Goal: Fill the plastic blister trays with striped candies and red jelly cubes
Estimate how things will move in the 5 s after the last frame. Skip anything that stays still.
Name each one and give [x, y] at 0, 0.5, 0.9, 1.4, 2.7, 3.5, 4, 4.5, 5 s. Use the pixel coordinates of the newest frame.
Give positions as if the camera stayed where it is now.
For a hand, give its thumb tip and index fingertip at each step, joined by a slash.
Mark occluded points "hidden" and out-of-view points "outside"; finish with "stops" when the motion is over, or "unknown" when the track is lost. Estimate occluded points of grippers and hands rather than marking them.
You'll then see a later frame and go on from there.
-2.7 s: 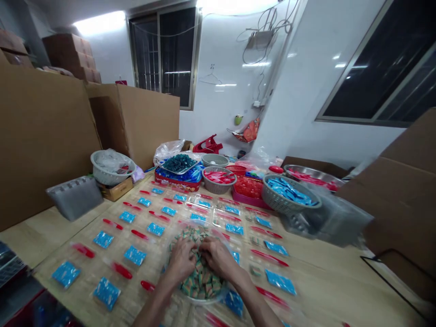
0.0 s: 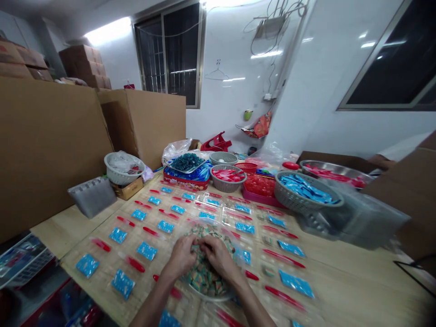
right hand: [205, 248]/[198, 249] [204, 259]/[197, 251] [204, 259]/[199, 254] [205, 259]/[199, 252] [207, 259]/[196, 246] [206, 259]/[199, 253] [206, 254]/[201, 253] [208, 249]/[203, 249] [207, 258]/[200, 252]

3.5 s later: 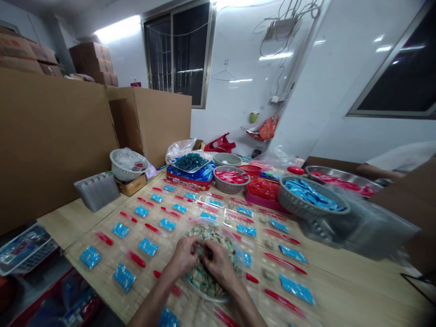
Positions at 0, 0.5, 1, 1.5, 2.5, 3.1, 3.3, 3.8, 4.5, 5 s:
right hand: [207, 258]/[200, 251] [207, 253]/[201, 252] [209, 249]/[204, 248] [208, 257]/[201, 250] [207, 258]/[200, 252] [207, 257]/[201, 251] [206, 249]/[201, 251] [206, 250]/[201, 253] [208, 256]/[200, 252] [207, 256]/[201, 253]

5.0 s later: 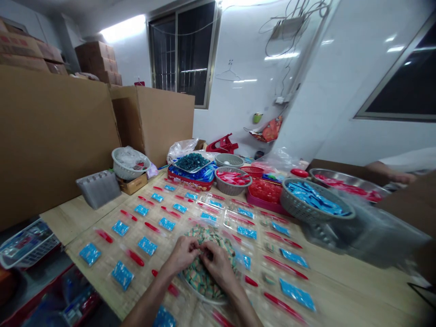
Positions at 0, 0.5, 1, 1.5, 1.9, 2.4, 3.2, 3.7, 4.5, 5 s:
small stack of striped candies: [202, 251] [202, 249] [253, 252] [294, 311] outside outside outside stops
small stack of striped candies: hidden hidden hidden hidden hidden hidden hidden hidden [201, 250] [210, 252]
left hand: [197, 252]/[202, 253] [198, 252]/[202, 247] [200, 245]/[200, 245] [200, 245]/[198, 244] [199, 245]/[198, 245] [198, 245]/[198, 247] [196, 265]/[201, 266] [190, 261]/[199, 258] [199, 256]/[200, 248] [198, 245]/[198, 245]
right hand: [206, 256]/[200, 253] [203, 252]/[200, 253] [247, 250]/[248, 248] [294, 314]/[294, 310] outside outside [247, 291]/[244, 297] [208, 271]/[200, 268] [204, 251]/[206, 248] [212, 247]/[213, 243]

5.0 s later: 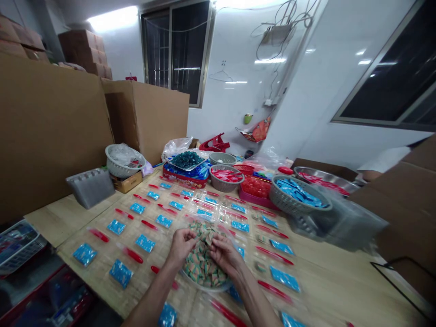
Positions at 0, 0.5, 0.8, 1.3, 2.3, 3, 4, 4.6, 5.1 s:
small stack of striped candies: [209, 245] [201, 246] [202, 246] [202, 244] [194, 245] [194, 245] [226, 262] outside outside
left hand: [197, 239]/[197, 240] [196, 245]/[199, 243] [194, 243]/[199, 241] [200, 242]/[197, 239] [187, 250]/[197, 245] [187, 250]/[194, 243] [209, 264]/[208, 241] outside outside
right hand: [211, 240]/[212, 236] [202, 249]/[201, 249] [204, 250]/[203, 249] [202, 251]/[205, 245] [199, 251]/[193, 245] [200, 251]/[195, 247] [222, 262]/[220, 263] outside outside

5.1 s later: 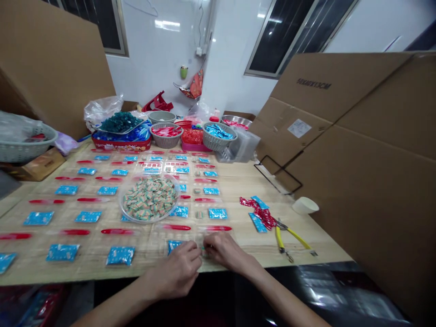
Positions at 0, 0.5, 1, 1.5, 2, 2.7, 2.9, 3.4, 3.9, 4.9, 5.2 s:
small stack of striped candies: [204, 249] [207, 250] [193, 239] [193, 239] hidden hidden hidden hidden hidden hidden hidden
small stack of striped candies: hidden hidden hidden hidden [153, 200] [146, 192] [149, 191] [148, 192] [139, 191] [148, 190] [144, 189]
left hand: [197, 273]/[202, 274] [198, 277]/[209, 270] [201, 269]/[201, 258] [144, 213]/[150, 211] [151, 203]/[154, 199] [144, 191]/[147, 188] [147, 192]/[150, 189] [148, 193]/[147, 190] [140, 188]/[138, 184] [148, 191]/[145, 188] [143, 192]/[142, 187]
right hand: [212, 248]/[208, 254] [209, 248]/[207, 254] [209, 239]/[207, 247] [163, 210]/[159, 215] [156, 204]/[153, 202] [148, 192]/[147, 191] [150, 191]/[147, 190] [150, 189]/[150, 188] [157, 195]/[146, 192] [152, 192]/[150, 191] [150, 192]/[145, 187]

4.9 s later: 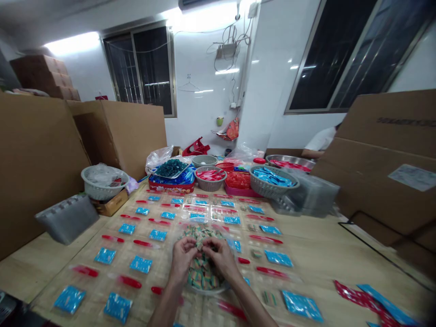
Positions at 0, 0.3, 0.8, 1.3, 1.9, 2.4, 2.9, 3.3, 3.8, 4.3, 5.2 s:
small stack of striped candies: [200, 246] [196, 244] [195, 248] [193, 250] [193, 251] [194, 250] [194, 250] [197, 249] outside outside outside
left hand: [201, 248]/[197, 243] [195, 248]/[194, 241] [190, 256]/[195, 252] [189, 256]/[194, 253] [191, 256]/[196, 253] [191, 257]/[196, 254] [189, 259]/[197, 254] [196, 255]/[196, 242] [198, 295]/[202, 298] outside outside
right hand: [204, 249]/[202, 247] [203, 249]/[197, 241] [202, 252]/[194, 249] [198, 252]/[196, 253] [201, 254]/[193, 252] [200, 255]/[195, 255] [202, 255]/[195, 255] [203, 253]/[201, 255] outside outside outside

